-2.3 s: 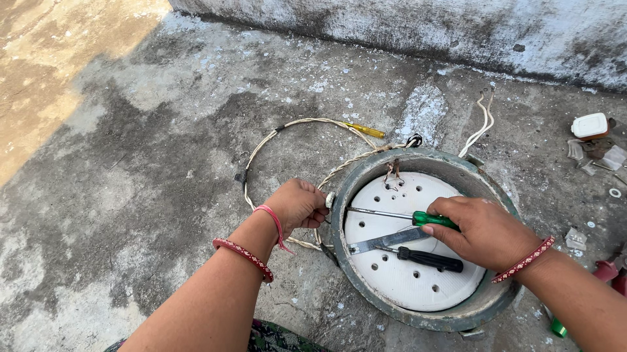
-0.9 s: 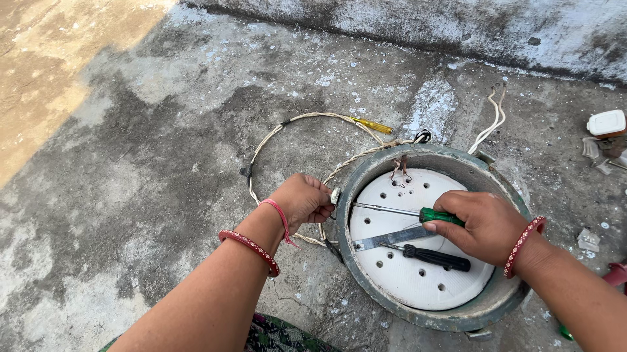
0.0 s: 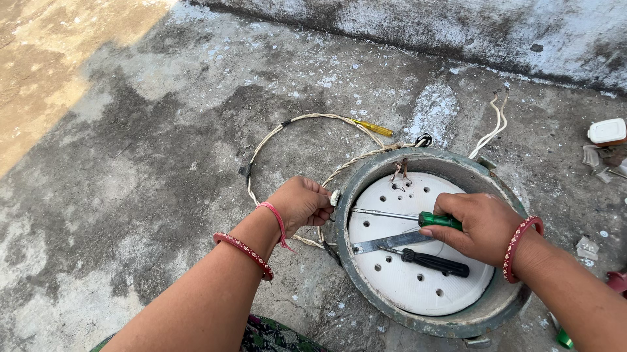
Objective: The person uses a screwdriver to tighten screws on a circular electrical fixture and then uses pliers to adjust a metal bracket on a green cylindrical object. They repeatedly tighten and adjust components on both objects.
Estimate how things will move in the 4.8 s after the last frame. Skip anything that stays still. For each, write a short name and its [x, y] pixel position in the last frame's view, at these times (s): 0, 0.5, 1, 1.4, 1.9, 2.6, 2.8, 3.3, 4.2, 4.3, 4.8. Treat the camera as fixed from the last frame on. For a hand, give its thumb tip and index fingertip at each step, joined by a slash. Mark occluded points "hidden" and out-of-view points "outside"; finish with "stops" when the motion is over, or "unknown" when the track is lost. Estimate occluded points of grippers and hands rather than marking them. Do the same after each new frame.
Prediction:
right hand: [421, 234]/[443, 223] [420, 232]/[442, 223] [422, 227]/[438, 219] [418, 226]/[436, 221] [417, 224]/[437, 219] [418, 223]/[436, 218] [418, 223]/[436, 217] [414, 226]/[434, 215] [411, 215]/[431, 212] [411, 218]/[433, 209] [415, 221]/[437, 210]

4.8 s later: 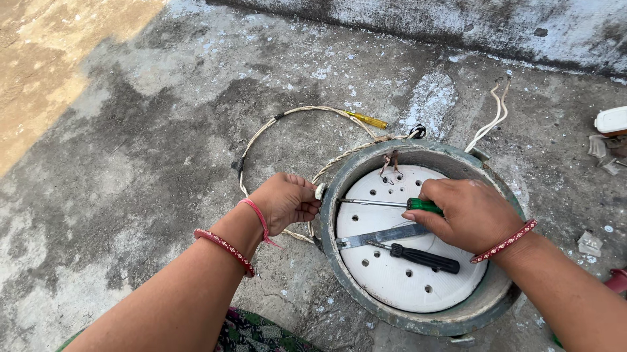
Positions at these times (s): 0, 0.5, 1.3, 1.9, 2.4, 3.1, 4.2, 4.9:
right hand: [406, 216]/[429, 205] [402, 216]/[426, 215] [408, 227]/[428, 214] [406, 221]/[426, 210] [410, 220]/[436, 207] [411, 221]/[435, 210] [404, 219]/[426, 209] [404, 221]/[426, 233]

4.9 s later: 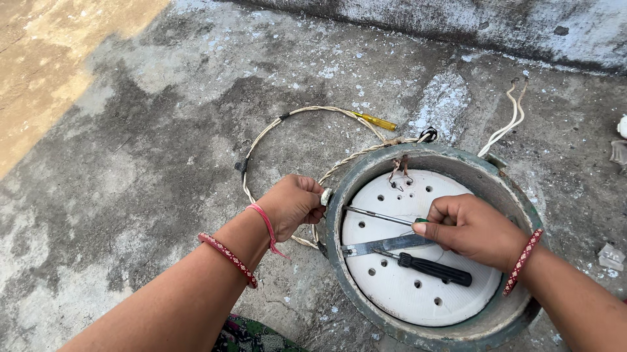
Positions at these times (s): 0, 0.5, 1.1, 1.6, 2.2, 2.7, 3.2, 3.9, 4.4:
right hand: [413, 229]/[436, 243] [416, 243]/[431, 238] [420, 231]/[439, 215] [421, 230]/[438, 215] [421, 230]/[438, 216] [421, 230]/[441, 218] [420, 232]/[439, 214] [419, 233]/[442, 221] [421, 234]/[441, 221]

